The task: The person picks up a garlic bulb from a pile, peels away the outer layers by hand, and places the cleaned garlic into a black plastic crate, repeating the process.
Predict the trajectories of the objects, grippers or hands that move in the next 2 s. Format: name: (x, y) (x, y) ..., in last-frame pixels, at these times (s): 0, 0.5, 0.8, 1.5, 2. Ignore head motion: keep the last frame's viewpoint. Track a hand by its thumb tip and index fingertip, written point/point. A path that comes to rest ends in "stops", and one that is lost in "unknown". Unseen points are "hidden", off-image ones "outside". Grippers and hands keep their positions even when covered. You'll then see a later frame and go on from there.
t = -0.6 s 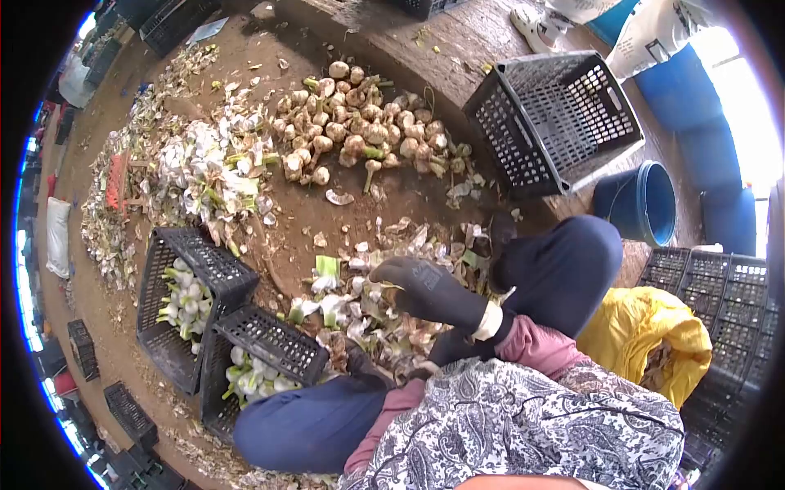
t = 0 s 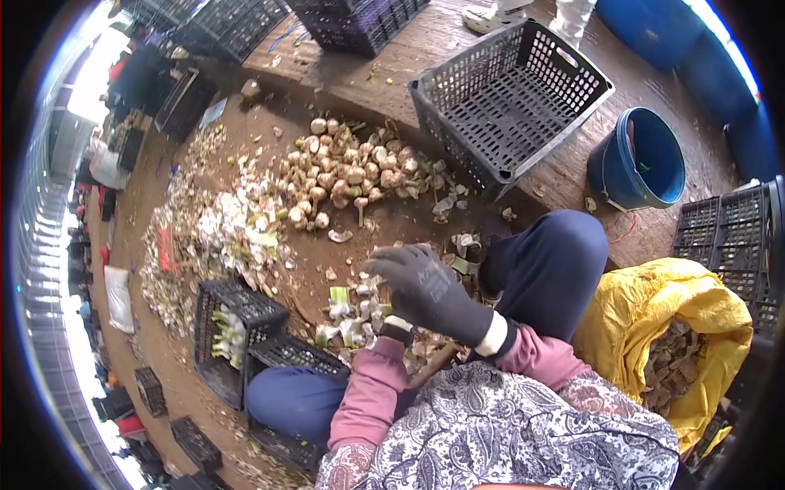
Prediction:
knife with orange-brown handle: (434, 364) (428, 229) (420, 224) (429, 223) (415, 227)
unpeeled garlic bulb: hidden (410, 166) (403, 152) (403, 167) (408, 156)
unpeeled garlic bulb: hidden hidden hidden (391, 168) (374, 174)
left hand: (436, 267)/(427, 248) (451, 181)/(447, 164) (427, 196)/(426, 178) (395, 185)/(386, 172) (395, 165)/(398, 148)
right hand: (399, 288)/(372, 267) (433, 232)/(416, 192) (429, 230)/(411, 193) (434, 225)/(418, 195) (419, 221)/(406, 201)

